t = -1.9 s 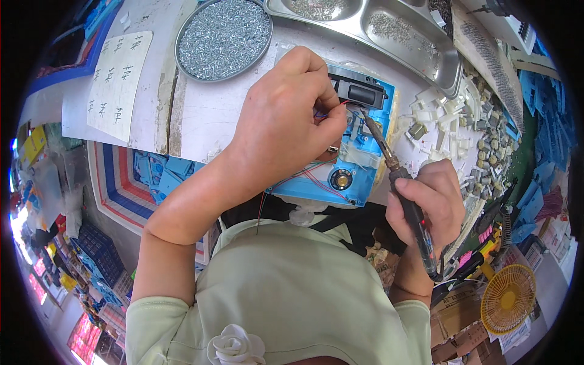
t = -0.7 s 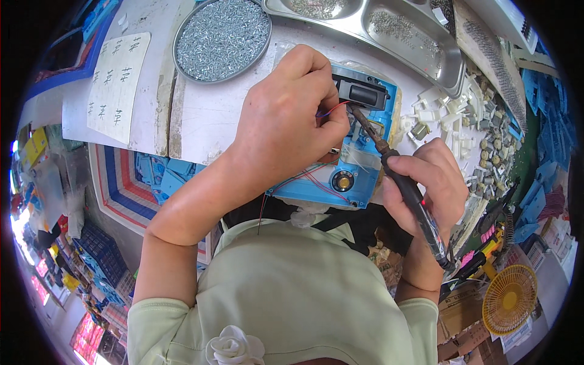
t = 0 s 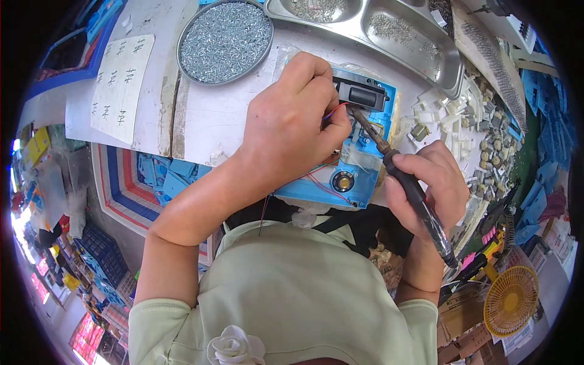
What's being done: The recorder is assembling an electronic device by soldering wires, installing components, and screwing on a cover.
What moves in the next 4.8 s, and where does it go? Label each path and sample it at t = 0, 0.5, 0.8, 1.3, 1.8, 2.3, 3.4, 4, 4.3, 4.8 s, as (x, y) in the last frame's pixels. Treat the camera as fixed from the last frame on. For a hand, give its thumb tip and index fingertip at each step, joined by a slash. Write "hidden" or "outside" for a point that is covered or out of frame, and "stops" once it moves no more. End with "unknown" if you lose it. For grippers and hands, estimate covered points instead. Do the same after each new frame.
black-handled soldering iron: (401, 175) (408, 184) (411, 185) (441, 202) (415, 146) (425, 221) (416, 222) (419, 224) (413, 225) (410, 223)
left hand: (333, 108)/(327, 104) (333, 108)/(326, 105) (336, 109)/(326, 108) (340, 149)/(343, 135) (352, 151)/(352, 147) (334, 167)/(346, 163) (332, 165)/(341, 161) (331, 171)/(342, 167) (327, 173)/(343, 167) (324, 177)/(342, 168)
right hand: (385, 173)/(398, 156) (395, 184)/(410, 168) (396, 185)/(412, 169) (426, 202)/(448, 190) (378, 160)/(415, 123) (418, 230)/(426, 210) (408, 223)/(411, 205) (413, 229)/(418, 210) (405, 226)/(408, 210) (400, 221)/(402, 207)

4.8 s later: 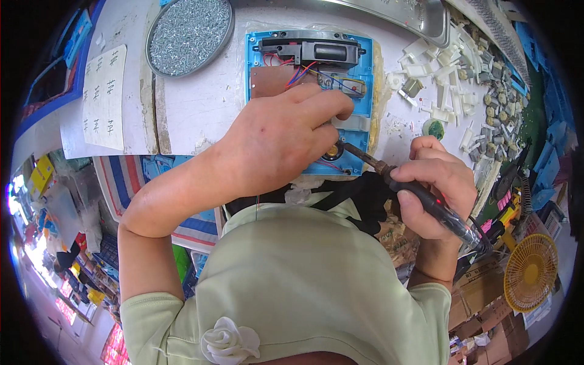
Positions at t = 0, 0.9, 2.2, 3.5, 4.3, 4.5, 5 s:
black-handled soldering iron: (412, 189) (513, 262) hidden hidden hidden hidden hidden
left hand: (311, 148)/(327, 135) (305, 139)/(315, 131) (284, 128)/(308, 122) (315, 100)/(336, 86) (336, 90)/(342, 74) (336, 87)/(342, 74) (332, 90)/(343, 75)
right hand: (400, 188)/(399, 171) (517, 261)/(518, 256) (333, 158)/(346, 153) (360, 90)/(382, 93) (370, 90)/(382, 96) (365, 88)/(375, 99) (366, 89)/(372, 98)

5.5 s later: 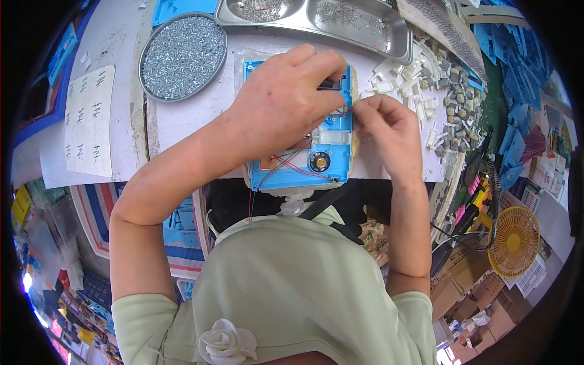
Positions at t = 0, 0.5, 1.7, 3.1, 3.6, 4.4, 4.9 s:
blue plastic cover: hidden hidden hidden (386, 110) (383, 105) (301, 119) (297, 120)
left hand: (317, 114)/(336, 102) (314, 117)/(340, 102) (301, 106)/(307, 91) (309, 120)/(292, 72) (295, 116)/(279, 74) (273, 145)/(256, 85) (262, 150)/(242, 97)
right hand: (353, 108)/(352, 111) (348, 110)/(351, 110) (498, 67)/(499, 65) (422, 167)/(430, 127) (414, 160)/(416, 121) (343, 157)/(345, 116) (338, 163)/(329, 119)

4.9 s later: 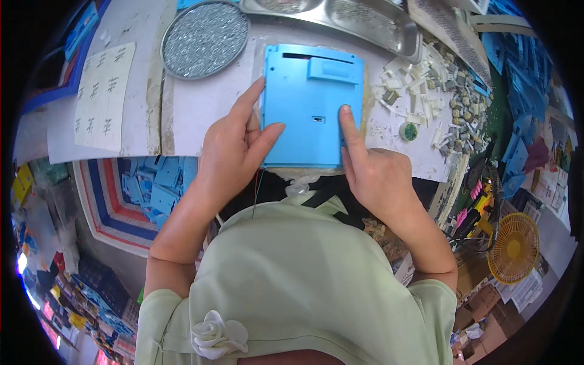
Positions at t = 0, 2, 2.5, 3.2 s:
left hand: (275, 133)/(260, 81) (271, 69)/(262, 68) (274, 72)/(271, 68) (228, 46)/(221, 38)
right hand: (347, 153)/(341, 108) (275, 14)/(275, 5) (232, 12)/(241, 5) (376, 120)/(378, 108)

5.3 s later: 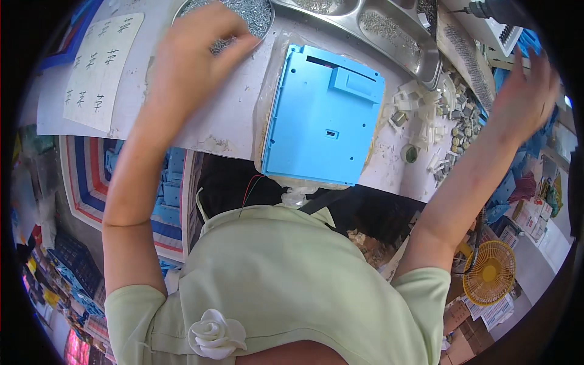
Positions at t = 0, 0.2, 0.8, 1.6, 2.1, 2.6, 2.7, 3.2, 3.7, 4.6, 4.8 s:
grey electric screwdriver: (500, 11) (507, 29) (503, 211) (481, 238) (455, 255) (464, 264) (450, 243) (476, 202) (502, 104) (493, 179) (490, 162)
left hand: (254, 43)/(238, 41) (306, 136)/(295, 129) (319, 145)/(320, 139) (216, 10)/(205, 5) (282, 104)/(274, 93) (317, 146)/(305, 137) (317, 146)/(305, 137) (313, 146)/(304, 139) (313, 146)/(309, 137) (307, 142)/(302, 132) (295, 131)/(287, 123)

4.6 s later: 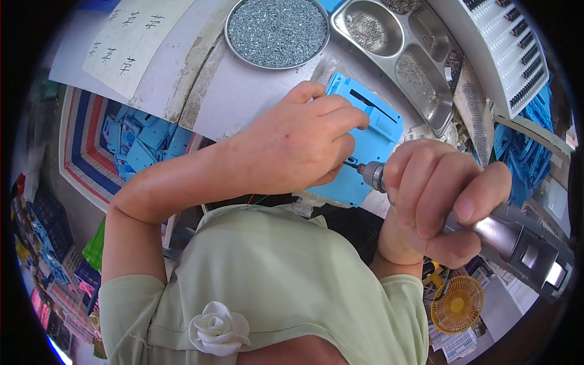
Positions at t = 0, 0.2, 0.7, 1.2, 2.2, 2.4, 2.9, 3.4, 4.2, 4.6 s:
grey electric screwdriver: (479, 224) (480, 214) (481, 97) (486, 129) (450, 224) (423, 223) (387, 235) (414, 276) (426, 295) (484, 230)
left hand: (330, 162)/(330, 153) (324, 150)/(320, 142) (320, 160)/(319, 161) (319, 158)/(322, 156) (296, 89)/(301, 74) (278, 39)/(267, 33) (288, 91)/(292, 82) (297, 164)/(303, 155) (320, 155)/(340, 147) (336, 176)/(361, 164)
right hand: (461, 282)/(464, 212) (466, 246)/(465, 186) (424, 62)/(429, 49) (409, 74)/(423, 75) (437, 244)/(422, 179) (320, 210)/(363, 174) (297, 223)/(332, 180) (394, 324)/(397, 253) (367, 292)/(395, 261) (461, 201)/(471, 187)

